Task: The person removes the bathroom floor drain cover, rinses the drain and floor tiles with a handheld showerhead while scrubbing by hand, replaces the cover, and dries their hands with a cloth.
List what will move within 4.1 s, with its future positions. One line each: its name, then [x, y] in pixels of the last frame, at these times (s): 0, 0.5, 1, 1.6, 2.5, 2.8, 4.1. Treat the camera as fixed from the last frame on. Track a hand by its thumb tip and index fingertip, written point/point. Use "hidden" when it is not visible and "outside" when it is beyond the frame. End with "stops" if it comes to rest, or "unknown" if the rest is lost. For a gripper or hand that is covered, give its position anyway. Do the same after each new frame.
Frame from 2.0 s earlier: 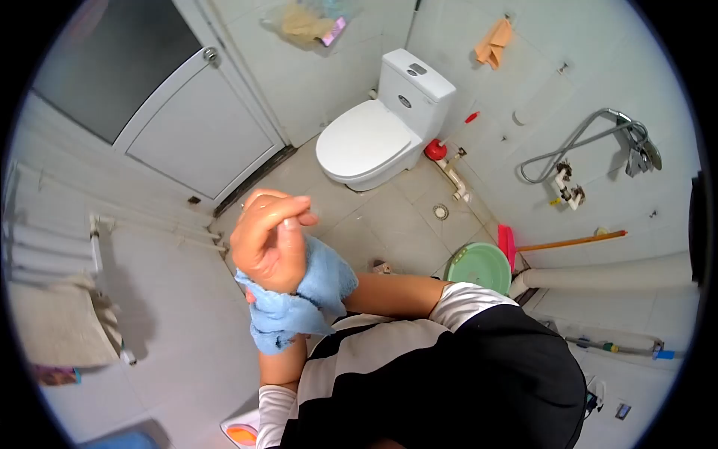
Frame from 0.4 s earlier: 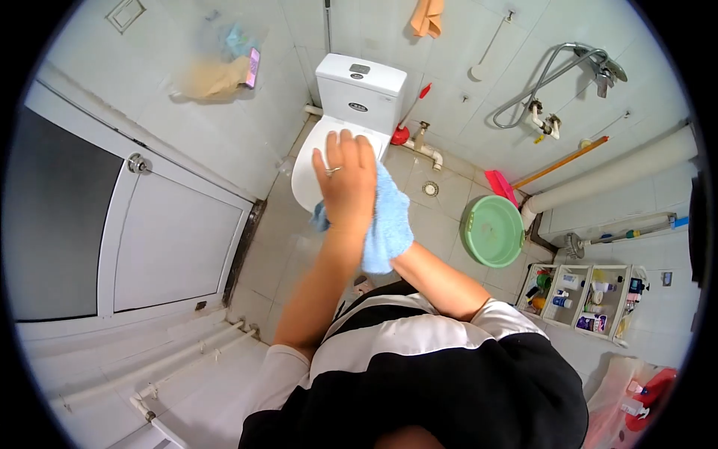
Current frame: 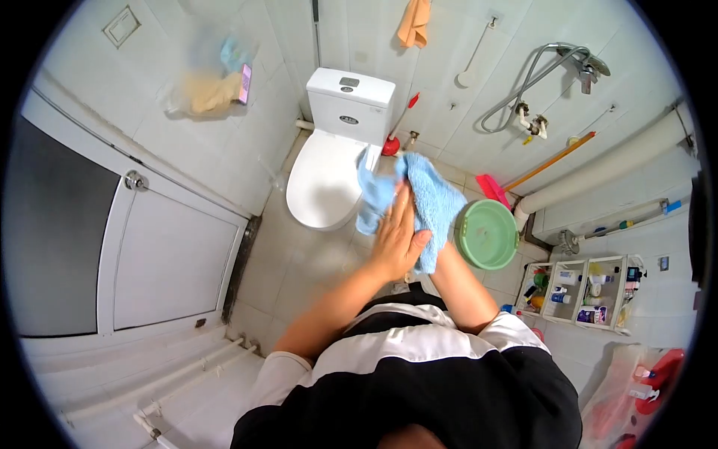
blue cloth: [424, 208] [447, 226] [465, 215] [336, 86] [315, 90] [326, 106] hidden
left hand: [434, 231]/[414, 186] [425, 204]/[413, 188] [443, 191]/[447, 193] [360, 78]/[359, 78] [344, 62]/[338, 63] [370, 92]/[367, 81] [409, 136]/[409, 132]
right hand: [424, 178]/[404, 167] [453, 183]/[431, 186] [479, 199]/[479, 191] [449, 265]/[448, 261] [424, 242]/[422, 242] [423, 242]/[423, 240] [398, 211]/[397, 209]

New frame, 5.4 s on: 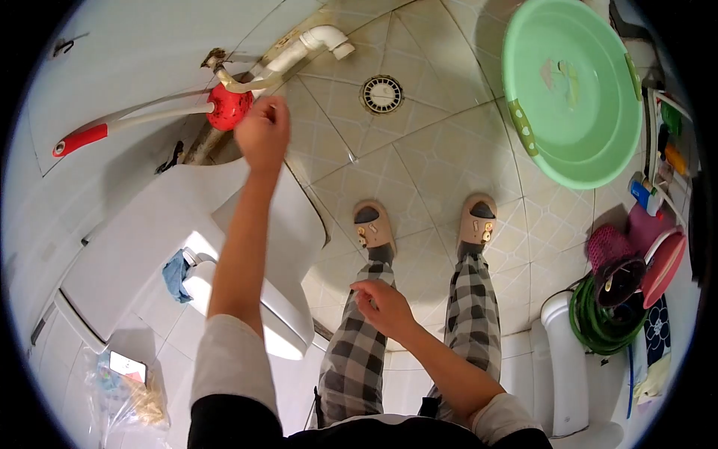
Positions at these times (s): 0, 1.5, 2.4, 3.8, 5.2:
green plastic basin: [572, 92] [572, 92] [572, 92] [572, 92] [471, 186]
thin small cleaning pick: [273, 91] [367, 121] [332, 101] hidden hidden
left hand: [281, 100]/[279, 103] [356, 120]/[359, 124] [321, 104]/[326, 105] [299, 4]/[273, 0] [409, 255]/[390, 235]
right hand: [360, 298]/[357, 286] [370, 307]/[365, 296] [370, 308]/[366, 296] [387, 282]/[382, 269] [549, 235]/[563, 212]

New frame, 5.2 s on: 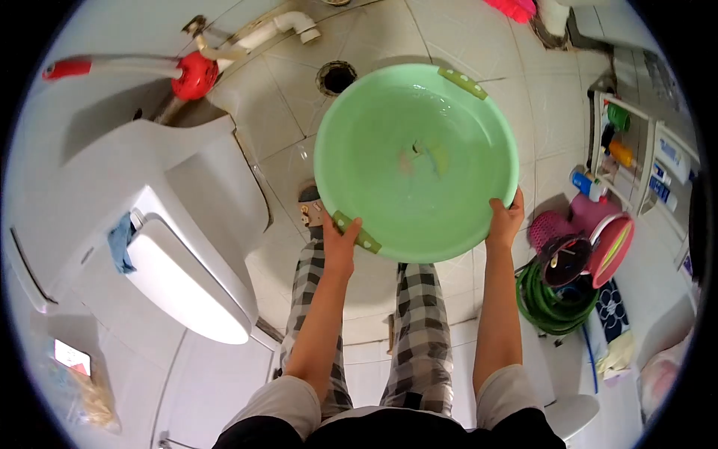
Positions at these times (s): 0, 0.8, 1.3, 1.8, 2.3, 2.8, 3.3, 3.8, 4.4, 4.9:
green plastic basin: [416, 163] [406, 151] [397, 141] [392, 129] [384, 113] [349, 99] [378, 99] [516, 176] [561, 137] [561, 137]
left hand: [357, 218]/[338, 202] [325, 222]/[317, 208] [315, 217]/[309, 204] [309, 209]/[304, 196] [308, 203]/[313, 194] [307, 204]/[314, 204] [340, 208]/[349, 205] [409, 226]/[414, 215] [386, 252]/[388, 240] [202, 386]/[203, 363]
right hand: [493, 199]/[505, 179] [472, 152]/[479, 124] [460, 126]/[464, 105] [432, 83]/[466, 58] [374, 38]/[392, 10] [254, 49]/[275, 12] [340, 67]/[368, 18] [525, 254]/[525, 248] [527, 245]/[524, 237] [459, 357]/[468, 336]

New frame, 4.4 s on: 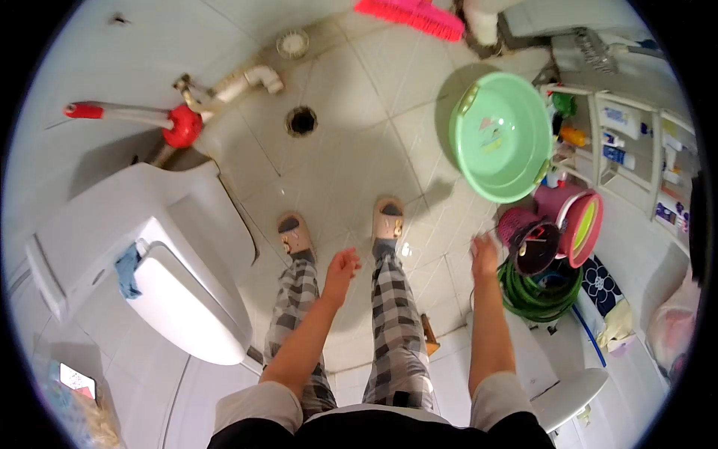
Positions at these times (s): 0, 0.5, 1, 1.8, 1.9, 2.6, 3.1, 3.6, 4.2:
chrome handheld showerhead: hidden hidden hidden hidden hidden [190, 328] [389, 170] [332, 121] [306, 119]
left hand: [352, 258]/[354, 249] [202, 351]/[204, 329] unknown
right hand: [484, 237]/[483, 231] [428, 337]/[433, 317] outside unknown

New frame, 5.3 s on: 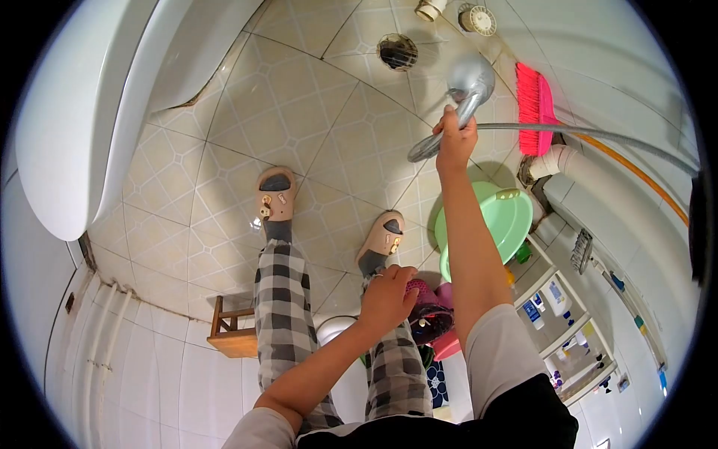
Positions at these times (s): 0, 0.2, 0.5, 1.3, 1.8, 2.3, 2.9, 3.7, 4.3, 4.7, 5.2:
chrome handheld showerhead: [469, 91] [474, 81] [465, 69] [461, 52] [454, 48] [472, 62] [469, 76] [411, 114] [431, 102] [462, 77] [472, 73]
right hand: [445, 106]/[447, 115] [453, 93]/[455, 103] [446, 85]/[451, 95] [446, 67]/[452, 80] [436, 63]/[443, 74] [450, 71]/[451, 81] [443, 89]/[448, 97] [414, 146]/[418, 132] [417, 134]/[423, 130] [438, 96]/[444, 100] [449, 88]/[455, 95]

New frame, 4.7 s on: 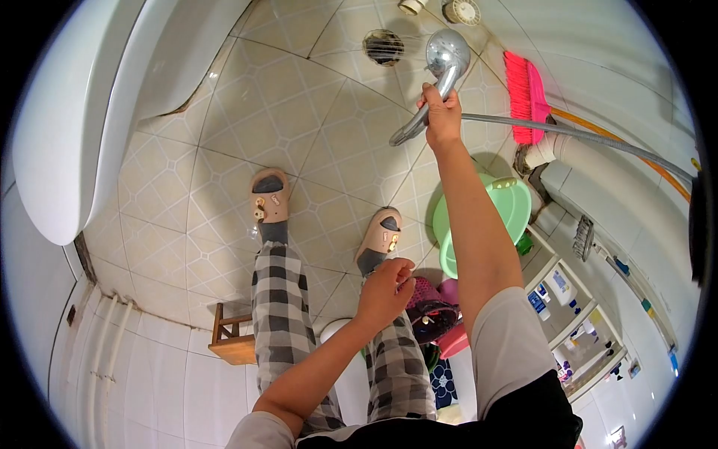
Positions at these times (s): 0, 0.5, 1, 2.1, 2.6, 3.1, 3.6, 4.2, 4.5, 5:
chrome handheld showerhead: [447, 64] [457, 59] [449, 56] [457, 78] [451, 87] [434, 91] [413, 96] [441, 99] stops
left hand: [411, 281]/[410, 267] [412, 278]/[411, 265] [412, 274]/[411, 262] [414, 253]/[412, 242] [409, 207]/[408, 192] [398, 69]/[401, 62] outside outside outside [424, 6]/outside
right hand: [424, 85]/[431, 88] [434, 76]/[441, 82] [429, 75]/[435, 81] [434, 99]/[439, 102] [432, 112]/[435, 114] [427, 116]/[431, 116] [420, 123]/[423, 116] [441, 126]/[443, 120] stops

